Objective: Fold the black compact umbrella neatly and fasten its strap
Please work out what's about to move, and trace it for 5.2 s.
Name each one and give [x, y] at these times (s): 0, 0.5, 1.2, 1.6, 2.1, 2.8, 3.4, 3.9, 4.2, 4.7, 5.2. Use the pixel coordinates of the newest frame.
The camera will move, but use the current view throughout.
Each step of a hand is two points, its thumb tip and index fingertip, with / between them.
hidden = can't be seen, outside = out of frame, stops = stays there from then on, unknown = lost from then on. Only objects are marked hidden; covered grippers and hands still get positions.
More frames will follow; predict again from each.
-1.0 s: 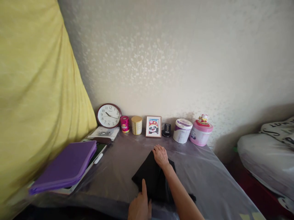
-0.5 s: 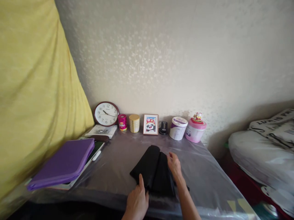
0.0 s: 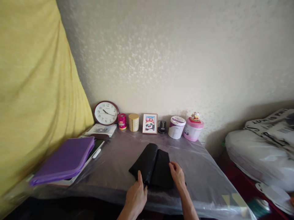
right hand: [170, 163]/[169, 163] [166, 159]/[164, 158] [146, 151]/[148, 148] [143, 153]/[146, 149] [147, 162]/[142, 161] [150, 149]/[149, 146] [168, 157]/[167, 155] [168, 161]/[167, 162] [166, 159]/[165, 162] [162, 153]/[160, 157] [147, 149]/[149, 147]

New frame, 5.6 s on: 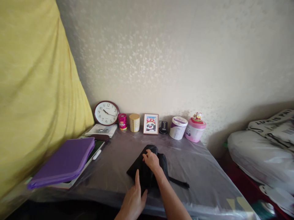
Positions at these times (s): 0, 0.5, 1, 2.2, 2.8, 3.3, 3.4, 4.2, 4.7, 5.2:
left hand: [144, 189]/[138, 170] [143, 190]/[142, 173] [143, 189]/[140, 171] [142, 181]/[138, 170] [141, 181]/[138, 170] [142, 182]/[136, 169] [142, 182]/[136, 169] [142, 187]/[137, 171] [142, 188]/[139, 174] [143, 191]/[141, 171]
right hand: [145, 155]/[145, 152] [143, 166]/[139, 165] [148, 151]/[145, 150] [163, 167]/[160, 167] [164, 156]/[164, 152] [164, 157]/[164, 158] [163, 157]/[163, 159] [153, 150]/[153, 151] [144, 154]/[146, 150] [141, 157]/[140, 155]

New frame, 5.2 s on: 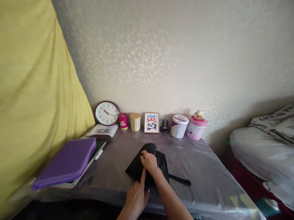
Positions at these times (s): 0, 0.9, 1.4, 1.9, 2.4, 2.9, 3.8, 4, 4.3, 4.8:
left hand: [145, 189]/[142, 170] [143, 188]/[139, 170] [144, 186]/[139, 169] [142, 181]/[138, 169] [140, 179]/[137, 169] [141, 182]/[137, 168] [141, 188]/[138, 173] [142, 186]/[135, 169] [141, 187]/[140, 169] [141, 186]/[138, 168]
right hand: [143, 156]/[141, 154] [150, 145]/[149, 143] [165, 158]/[162, 157] [168, 158]/[167, 159] [165, 154]/[164, 159] [165, 152]/[162, 156] unknown

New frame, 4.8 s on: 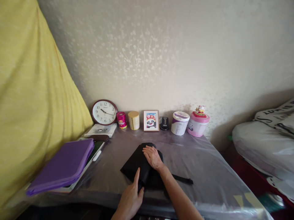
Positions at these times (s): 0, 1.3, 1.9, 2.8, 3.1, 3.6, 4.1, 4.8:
left hand: [141, 187]/[138, 169] [140, 182]/[134, 169] [138, 180]/[132, 169] [141, 184]/[135, 171] [141, 185]/[130, 169] [140, 184]/[136, 169] unknown
right hand: [145, 153]/[142, 152] [159, 157]/[158, 159] [160, 151]/[158, 155] [140, 151]/[141, 151] [137, 154]/[138, 153] [141, 168]/[137, 165] [147, 146]/[145, 144] [160, 154]/[158, 155]

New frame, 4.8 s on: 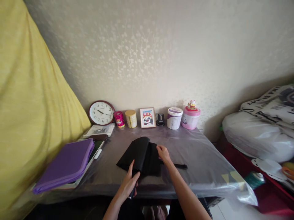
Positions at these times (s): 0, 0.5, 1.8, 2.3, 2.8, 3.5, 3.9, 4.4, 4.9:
right hand: [157, 147]/[156, 148] [150, 143]/[150, 146] [137, 151]/[135, 148] [140, 152]/[135, 149] [140, 156]/[137, 150] [155, 142]/[153, 140] [151, 148]/[151, 147] [143, 147]/[144, 143] [144, 145]/[143, 143]

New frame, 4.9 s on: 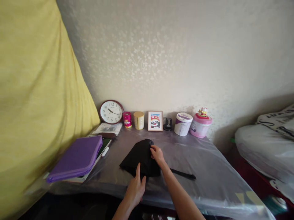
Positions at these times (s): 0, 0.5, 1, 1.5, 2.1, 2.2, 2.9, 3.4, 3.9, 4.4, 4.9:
left hand: [144, 175]/[138, 165] [146, 179]/[143, 164] [146, 181]/[145, 165] [147, 183]/[145, 166] [148, 187]/[144, 167] [148, 186]/[145, 167] [148, 186]/[145, 169] [150, 189]/[145, 172] [153, 190]/[140, 174] [150, 190]/[153, 195] [152, 187]/[156, 195]
right hand: [151, 149]/[150, 147] [151, 149]/[151, 147] [153, 149]/[154, 149] [152, 149]/[155, 149] [150, 149]/[154, 148] [148, 150]/[154, 148] [144, 153]/[153, 147] [143, 156]/[152, 148] stops

